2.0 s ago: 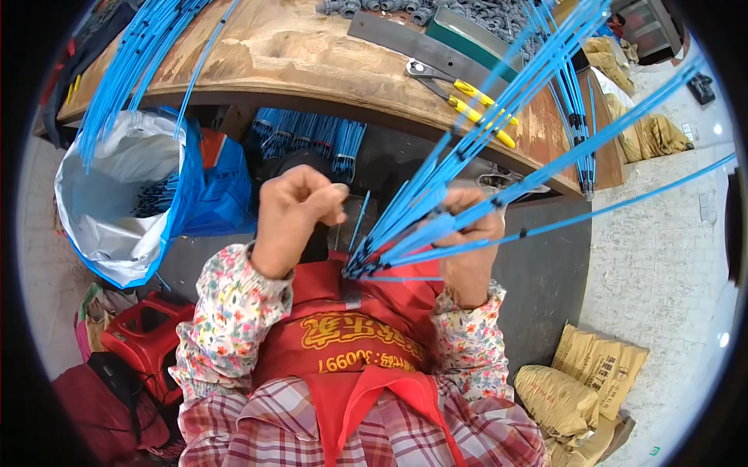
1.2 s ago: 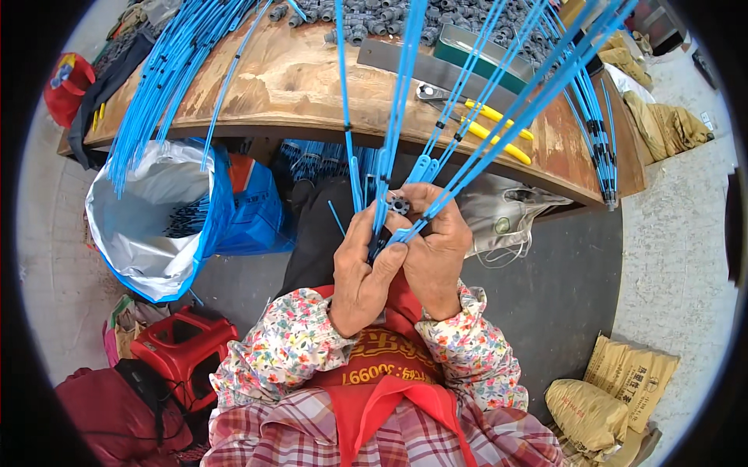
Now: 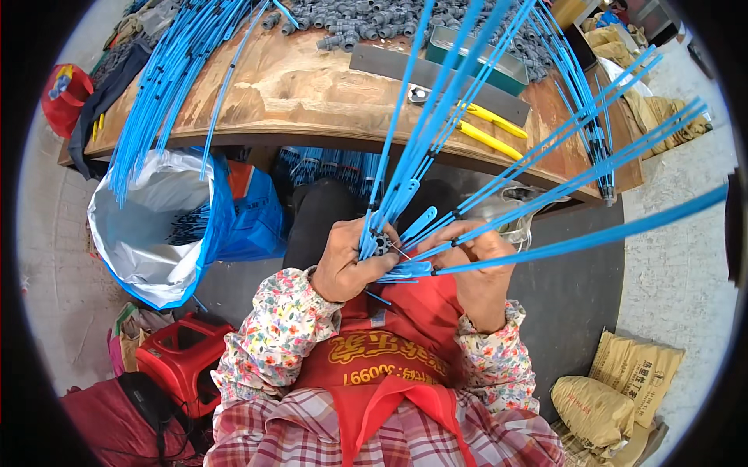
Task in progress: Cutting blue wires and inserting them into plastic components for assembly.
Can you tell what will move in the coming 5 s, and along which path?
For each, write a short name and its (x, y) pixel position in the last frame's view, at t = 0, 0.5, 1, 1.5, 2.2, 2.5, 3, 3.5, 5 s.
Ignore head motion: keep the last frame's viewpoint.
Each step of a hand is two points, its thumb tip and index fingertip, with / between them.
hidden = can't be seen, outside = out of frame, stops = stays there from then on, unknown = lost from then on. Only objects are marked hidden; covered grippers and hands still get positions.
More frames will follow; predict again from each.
blue umbrella rib assembly with gray hub: (409, 222) (415, 238) (416, 241) (378, 200) (272, 198) (272, 225) (308, 234) (312, 232) (333, 226)
yellow-handled cutting pliers: (470, 117) (470, 117) (470, 117) (470, 117) (463, 119) (484, 187) (357, 315) (361, 312) (404, 282)
left hand: (393, 257)/(391, 247) (392, 268)/(399, 252) (391, 273)/(397, 259) (383, 228)/(378, 225) (283, 235)/(324, 218) (275, 261)/(330, 235) (299, 281)/(357, 249) (305, 281)/(359, 256) (325, 256)/(365, 238)
right hand: (434, 251)/(427, 240) (422, 266)/(415, 243) (406, 267)/(407, 259) (398, 233)/(398, 224) (476, 144)/(491, 131) (477, 221)/(481, 206) (395, 333)/(340, 337) (399, 325)/(354, 349) (419, 324)/(434, 279)

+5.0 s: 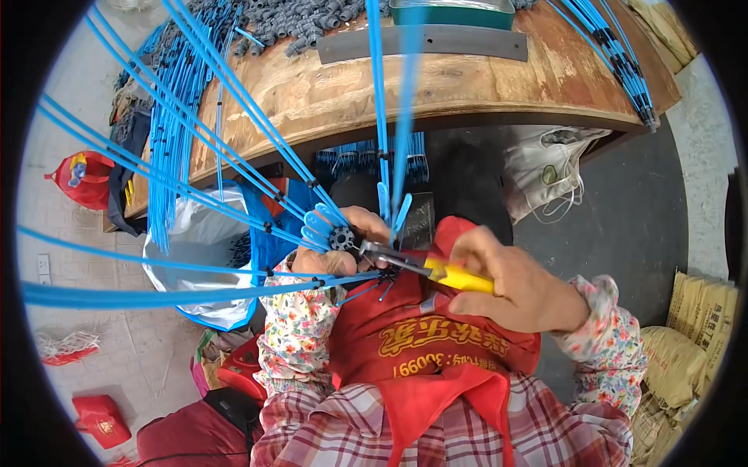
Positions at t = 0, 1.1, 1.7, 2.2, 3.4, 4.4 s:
blue umbrella rib assembly with gray hub: (337, 228) (323, 231) (324, 232) (324, 231) (322, 234) (289, 206)
yellow-handled cutting pliers: (430, 267) (407, 268) (410, 260) (399, 285) (389, 293) (423, 132)
left hand: (328, 262)/(378, 230) (340, 268)/(372, 227) (329, 269)/(373, 228) (326, 274)/(362, 226) (333, 271)/(355, 232) (277, 200)/(295, 182)
right hand: (451, 312)/(462, 259) (437, 290)/(455, 252) (426, 295)/(445, 252) (425, 341)/(430, 302) (412, 315)/(417, 328) (443, 184)/(450, 158)

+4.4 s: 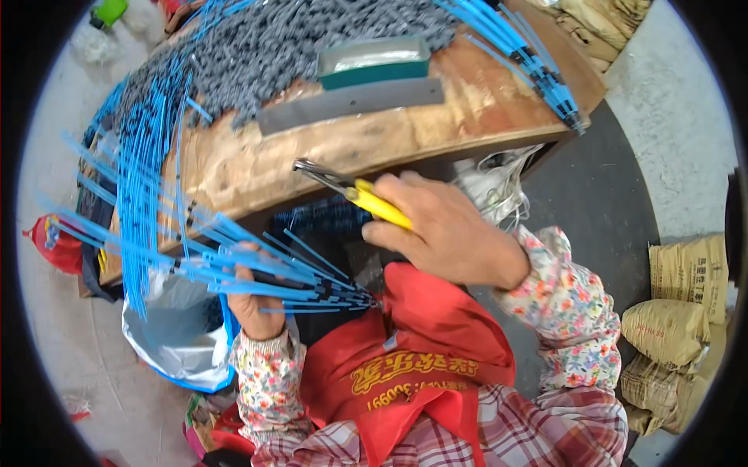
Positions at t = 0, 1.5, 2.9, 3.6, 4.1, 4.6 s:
blue umbrella rib assembly with gray hub: (251, 269) (533, 60) hidden hidden hidden hidden
yellow-handled cutting pliers: (353, 191) (356, 123) stops
bunch of blue ribs with black joints: hidden hidden hidden (173, 151) (213, 157) (271, 117)
left hand: (240, 264)/(254, 246) outside (153, 359)/(169, 332) (198, 318)/(209, 311) (189, 353)/(192, 342) (179, 185)/(155, 158)
right hand: (378, 234)/(382, 209) (535, 53)/(534, 44) (262, 103)/(272, 93) (154, 144)/(185, 105) (185, 117)/(198, 111) (249, 79)/(255, 63)

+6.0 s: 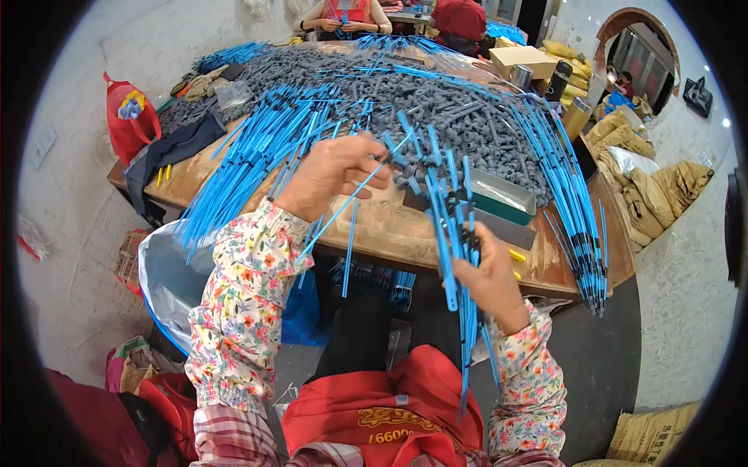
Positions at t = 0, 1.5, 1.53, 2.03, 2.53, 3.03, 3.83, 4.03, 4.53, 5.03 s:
bunch of blue ribs with black joints: (453, 233) (394, 233) (395, 233) (400, 233) (466, 238) (406, 202) (401, 214) (401, 205) (403, 198) (404, 197)
left hand: (371, 143)/(378, 153) (341, 164)/(338, 161) (341, 164)/(337, 161) (343, 165)/(337, 162) (286, 146)/(283, 144) (365, 146)/(371, 142) (388, 153)/(379, 136) (390, 133)/(383, 120) (390, 133)/(385, 124) (403, 137)/(401, 129)
right hand: (456, 256)/(456, 231) (407, 258)/(402, 245) (406, 259)/(402, 245) (406, 246)/(408, 234) (466, 226)/(464, 225) (433, 212)/(422, 215) (411, 251)/(406, 236) (422, 253)/(406, 249) (435, 234)/(412, 235) (430, 201)/(414, 204)

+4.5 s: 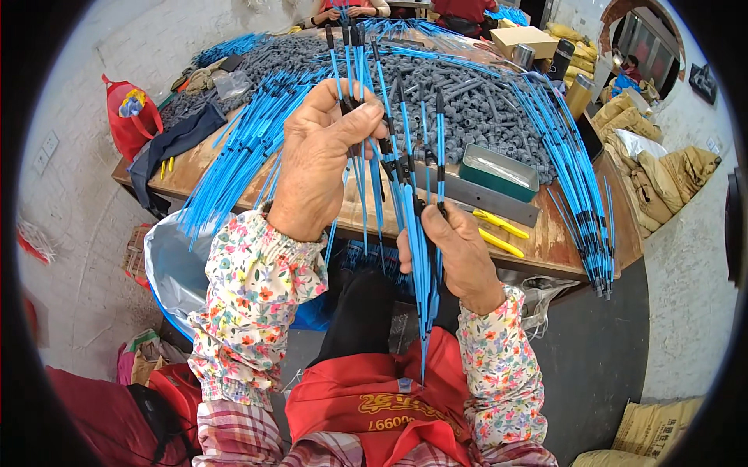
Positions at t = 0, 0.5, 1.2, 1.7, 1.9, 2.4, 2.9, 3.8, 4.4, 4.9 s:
bunch of blue ribs with black joints: (395, 169) (396, 169) (367, 152) (394, 160) (361, 166) (325, 168) (301, 167) (221, 206) (220, 204) (235, 195)
single blue rib with black joints: hidden hidden hidden hidden hidden hidden hidden (333, 163) (350, 152) (371, 151)
left hand: (377, 104)/(373, 97) (390, 107)/(388, 101) (370, 102)/(374, 97) (407, 133)/(397, 113) (355, 108)/(353, 101) (306, 125)/(310, 110) (299, 132)/(301, 112) (197, 219)/(207, 197) (194, 204)/(201, 188) (218, 186)/(224, 170)
right hand: (430, 206)/(407, 209) (424, 173)/(409, 177) (474, 153)/(462, 167) (412, 146)/(423, 156) (425, 143)/(421, 163) (404, 130)/(376, 185) (333, 134)/(326, 178) (350, 136)/(363, 146) (367, 115)/(381, 104) (393, 113)/(394, 119)

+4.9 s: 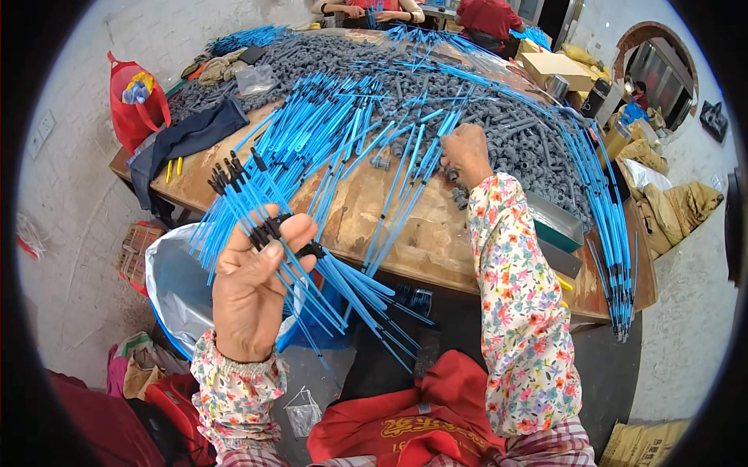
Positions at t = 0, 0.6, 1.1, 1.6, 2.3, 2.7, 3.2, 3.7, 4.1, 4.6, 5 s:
bunch of blue ribs with black joints: (292, 245) (294, 244) (297, 213) (293, 226) (281, 237) (289, 223) (300, 216) (296, 236) (286, 241) (279, 250) (281, 242)
single blue rib with black joints: (421, 181) (510, 169) (367, 176) (332, 256) hidden hidden hidden hidden hidden hidden hidden
single blue rib with black joints: hidden (445, 123) (445, 123) (445, 123) (467, 93) (516, 115) (376, 250) (306, 233) hidden hidden hidden
single blue rib with black joints: hidden hidden hidden hidden hidden hidden hidden hidden hidden (333, 169) (404, 101)
left hand: (269, 232)/(274, 208) (277, 228)/(278, 203) (299, 189)/(274, 159) (270, 206)/(264, 185) (259, 233)/(269, 200) (273, 215)/(278, 174) (286, 181)/(293, 160) (290, 203)/(278, 186) (289, 235)/(271, 207) (252, 256)/(254, 223) (250, 232)/(256, 202)
right hand: (447, 141)/(446, 148) (511, 96)/(505, 103) (415, 248)/(415, 243) (394, 261)/(410, 260) (514, 135)/(516, 138) (526, 179)/(523, 190) (426, 321)/(423, 327) (422, 238)/(417, 245) (375, 130)/(391, 135) (354, 119)/(364, 117) (452, 61)/(446, 50)

